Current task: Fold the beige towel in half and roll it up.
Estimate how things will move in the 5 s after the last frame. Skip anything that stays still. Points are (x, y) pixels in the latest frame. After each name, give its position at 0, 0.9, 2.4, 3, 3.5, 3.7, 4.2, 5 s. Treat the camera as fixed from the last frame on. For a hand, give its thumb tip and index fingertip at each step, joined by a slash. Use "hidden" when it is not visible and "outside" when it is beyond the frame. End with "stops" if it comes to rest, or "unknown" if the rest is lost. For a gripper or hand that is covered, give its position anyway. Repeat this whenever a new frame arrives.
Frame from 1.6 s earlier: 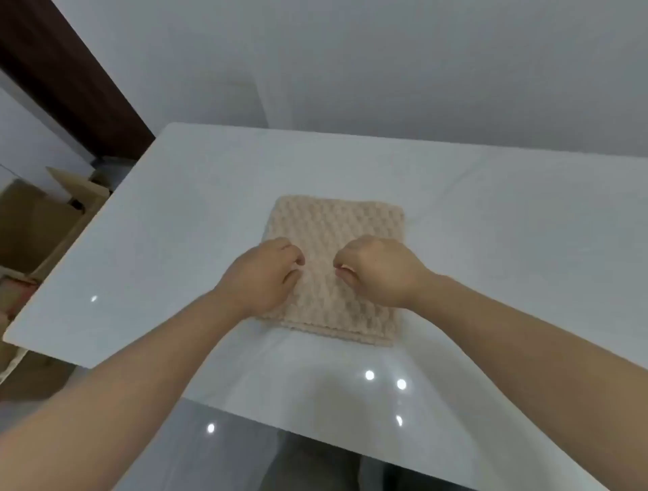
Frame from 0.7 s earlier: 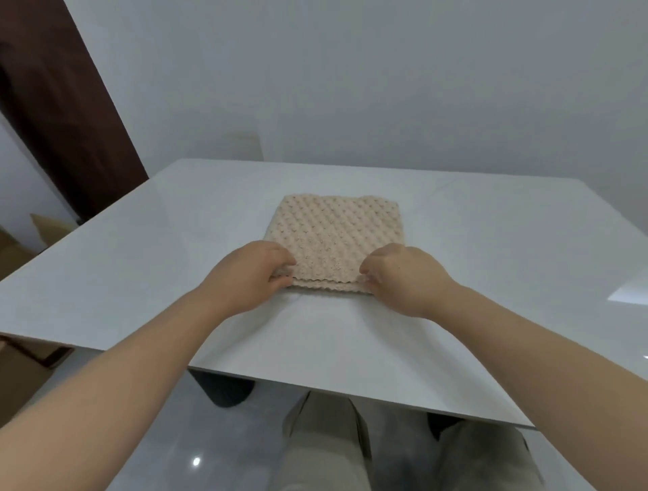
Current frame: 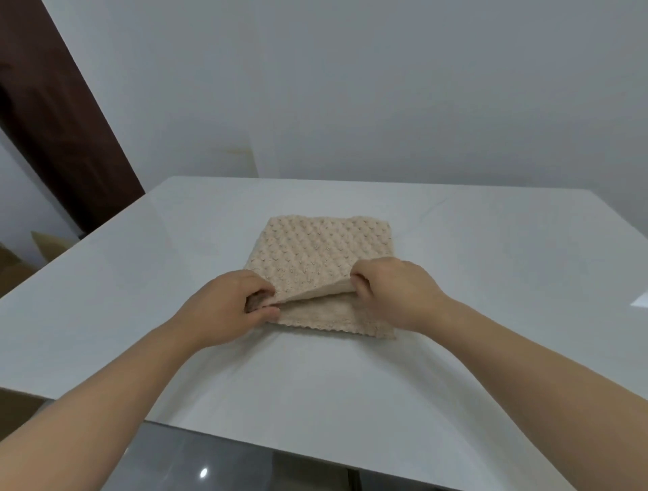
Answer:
beige textured towel: (322, 256) (331, 217) (486, 256) (501, 305) (504, 332) (496, 317) (489, 323) (493, 316)
left hand: (280, 310)/(274, 294) (265, 193)/(272, 203) (457, 271)/(438, 283) (470, 343)/(441, 356) (462, 299)/(458, 311) (456, 270)/(451, 276) (447, 277)/(446, 266) (443, 271)/(446, 266)
right hand: (358, 272)/(363, 286) (401, 201)/(387, 203) (584, 284)/(568, 292) (640, 373)/(647, 390) (629, 320)/(603, 307) (603, 295)/(579, 285) (579, 297)/(559, 274) (576, 281)/(579, 281)

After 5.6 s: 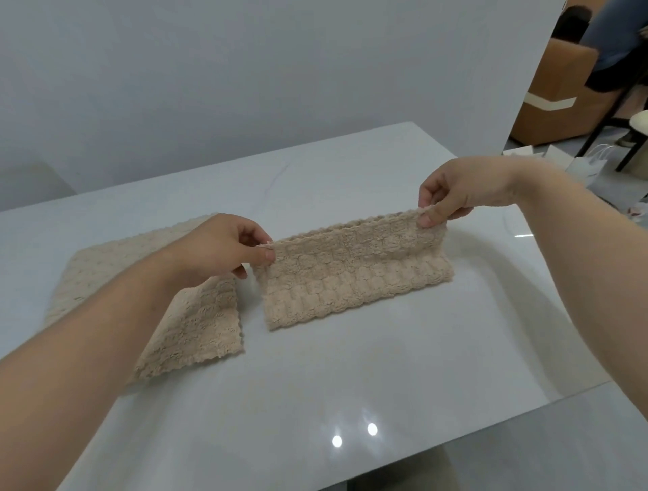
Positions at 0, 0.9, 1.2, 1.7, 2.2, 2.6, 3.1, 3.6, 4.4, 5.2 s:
beige textured towel: (354, 267) (344, 247) (345, 250) (344, 249) (346, 254) (349, 252) (347, 252) (352, 251) (355, 248) (370, 267)
left hand: (271, 256)/(269, 253) (299, 289)/(290, 291) (301, 299)/(291, 303) (328, 232)/(319, 212) (330, 247)/(311, 226) (317, 251)/(272, 233) (338, 245)/(331, 224) (310, 256)/(282, 236) (369, 261)/(341, 223) (385, 297)/(355, 236)
right hand: (423, 229)/(432, 220) (421, 258)/(420, 253) (421, 264)/(428, 262) (348, 235)/(341, 216) (357, 230)/(362, 213) (391, 220)/(404, 204) (349, 244)/(342, 224) (397, 224)/(404, 205) (405, 212)/(423, 226) (402, 199)/(427, 205)

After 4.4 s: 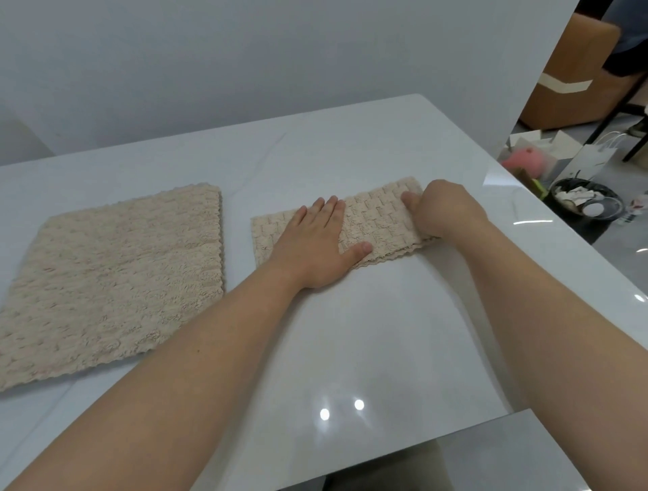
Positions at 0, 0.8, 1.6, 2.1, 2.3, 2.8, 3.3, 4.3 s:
beige textured towel: (352, 227) (367, 248) (353, 255) (309, 269) (319, 259) (323, 258) (321, 260) (286, 238)
left hand: (367, 242)/(339, 199) (382, 281)/(354, 214) (387, 282)/(348, 212) (260, 212)/(261, 203) (260, 193)/(263, 220) (271, 240)/(269, 241) (266, 249)/(264, 248) (239, 169)/(250, 156)
right hand: (409, 191)/(427, 206) (408, 175)/(434, 183) (319, 180)/(350, 199) (311, 249)/(314, 221) (306, 282)/(292, 242) (311, 307)/(292, 299) (313, 314)/(297, 315) (316, 226)/(325, 211)

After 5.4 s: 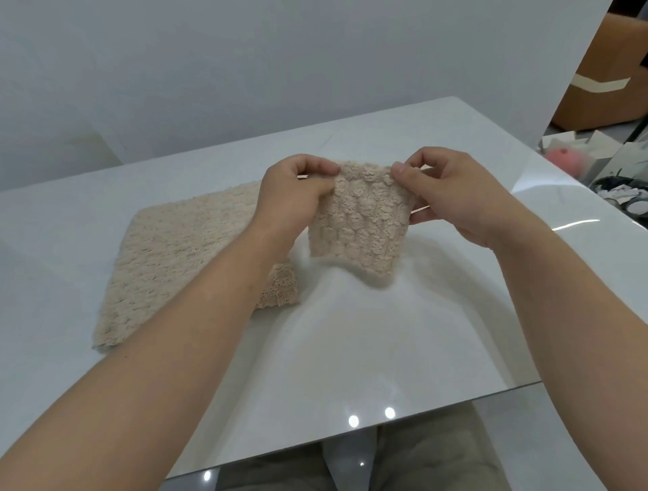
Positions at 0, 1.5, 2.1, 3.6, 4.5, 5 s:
beige textured towel: (359, 218) (334, 195) (336, 198) (362, 219) (357, 194) (342, 147)
left hand: (324, 189)/(334, 171) (305, 184)/(307, 185) (308, 183)/(307, 185) (335, 194)/(327, 183) (331, 178)/(323, 165) (321, 146)/(322, 146)
right hand: (392, 166)/(400, 184) (362, 221)/(374, 204) (392, 232)/(390, 205) (393, 182)/(387, 170) (387, 171)/(378, 159) (361, 131)/(356, 119)

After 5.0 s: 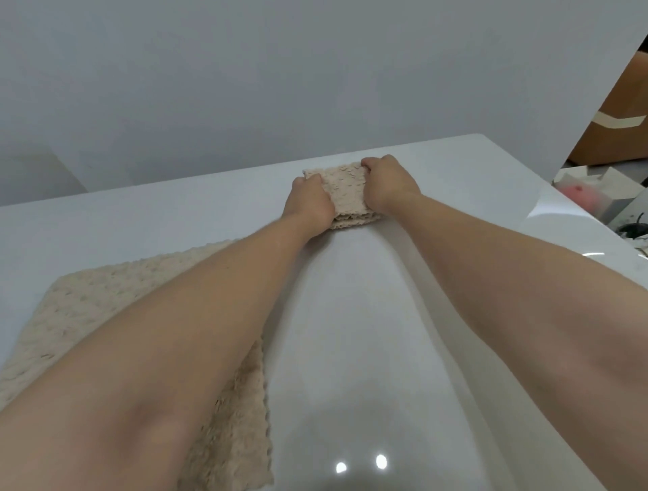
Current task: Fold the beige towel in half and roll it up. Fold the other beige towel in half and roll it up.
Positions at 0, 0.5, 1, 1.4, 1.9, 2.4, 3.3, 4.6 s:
beige textured towel: (127, 344) (127, 344) (127, 344) (127, 344) (127, 344) (170, 353) (132, 373) (404, 394)
left hand: (319, 194)/(320, 191) (316, 201)/(311, 191) (315, 192)/(308, 173) (310, 186)/(301, 171) (164, 306)/(169, 271) (22, 362)/(33, 343) (21, 378)/(13, 351) (316, 315)/(307, 341)
right hand: (372, 177)/(365, 160) (369, 181)/(359, 166) (368, 175)/(361, 169) (368, 167)/(366, 155) (277, 281)/(269, 273) (253, 301)/(268, 286) (138, 362)/(124, 345) (499, 348)/(460, 310)

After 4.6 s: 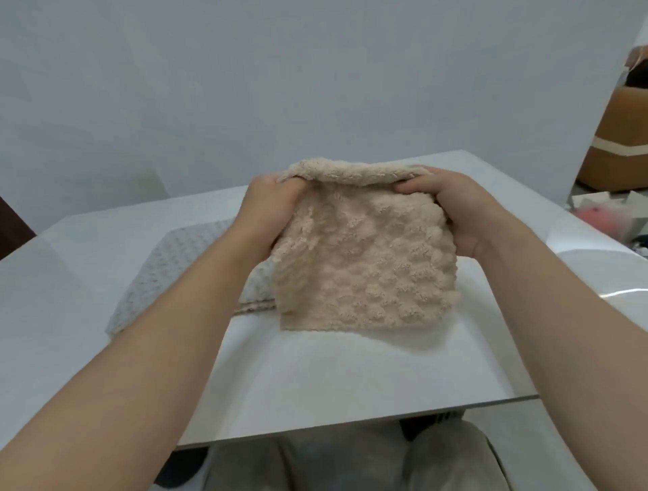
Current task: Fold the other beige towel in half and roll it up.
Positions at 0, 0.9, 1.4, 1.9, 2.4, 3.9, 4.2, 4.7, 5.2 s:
beige textured towel: (364, 243) (391, 253) (392, 244) (403, 250) (396, 254) (390, 252) (378, 247) (368, 234) (369, 226)
left hand: (315, 180)/(312, 200) (318, 211)/(328, 200) (320, 211)/(326, 205) (352, 266)/(346, 263) (356, 296)/(350, 280) (358, 281)/(350, 289) (344, 280)/(345, 278) (312, 243)/(313, 238) (291, 223)/(299, 221)
right hand: (396, 192)/(383, 184) (429, 202)/(435, 176) (444, 205)/(433, 195) (463, 208)/(453, 208) (451, 231)/(459, 240) (458, 248)/(446, 235) (448, 227)/(438, 225) (438, 213)/(432, 207) (439, 205)/(440, 201)

